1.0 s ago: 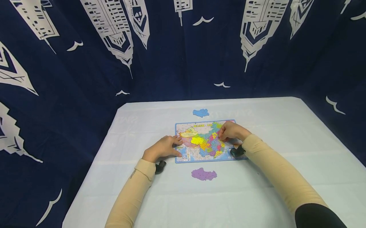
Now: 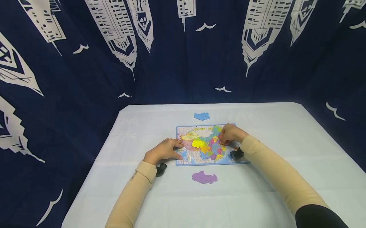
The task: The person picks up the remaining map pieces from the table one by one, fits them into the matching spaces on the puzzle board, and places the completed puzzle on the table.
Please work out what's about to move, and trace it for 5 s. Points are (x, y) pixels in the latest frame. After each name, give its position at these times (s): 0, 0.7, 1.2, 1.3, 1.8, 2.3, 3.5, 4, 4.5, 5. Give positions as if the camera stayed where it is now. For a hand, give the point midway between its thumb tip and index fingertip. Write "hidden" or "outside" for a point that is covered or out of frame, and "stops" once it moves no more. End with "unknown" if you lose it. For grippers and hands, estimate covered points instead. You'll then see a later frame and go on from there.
blue map puzzle piece: (202, 117) (202, 117) (202, 117) (202, 117) (202, 117) (200, 117) (199, 118) (198, 116) (194, 118) (191, 125)
right hand: (224, 142) (223, 131) (217, 119) (216, 118) (212, 117) (210, 116) (210, 115) (208, 113) (204, 115) (201, 121)

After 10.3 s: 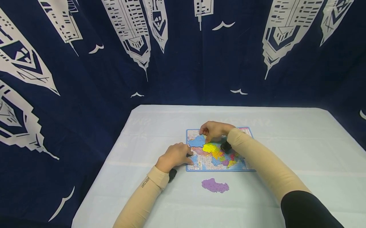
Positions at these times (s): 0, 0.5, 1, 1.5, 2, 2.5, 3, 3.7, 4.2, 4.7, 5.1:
purple map puzzle piece: (215, 186) (215, 186) (215, 186) (215, 186) (215, 186) (215, 186) (215, 186) (215, 188) (214, 188) (214, 187) (213, 173)
right hand: (207, 140) (208, 139) (209, 139) (209, 139) (213, 144) (224, 170) (229, 187) (231, 189) (230, 190) (229, 187) (225, 174)

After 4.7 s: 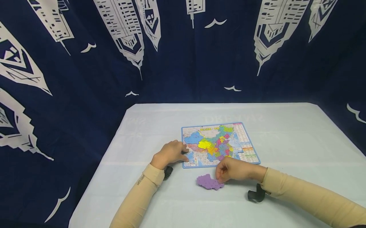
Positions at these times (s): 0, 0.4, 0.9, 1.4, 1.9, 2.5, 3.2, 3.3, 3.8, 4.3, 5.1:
purple map puzzle piece: (209, 182) (208, 169) (203, 157) (197, 150) stops
right hand: (224, 181) (220, 169) (215, 159) (209, 152) (207, 149) (207, 149) (208, 149) (208, 148) (208, 148) (209, 148) (201, 144)

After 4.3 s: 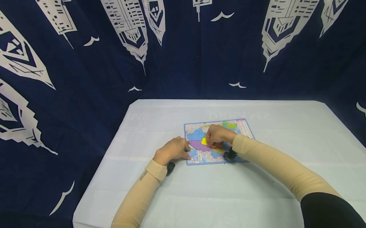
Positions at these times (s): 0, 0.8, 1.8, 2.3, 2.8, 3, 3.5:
right hand: (212, 145) (205, 141) (214, 148) stops

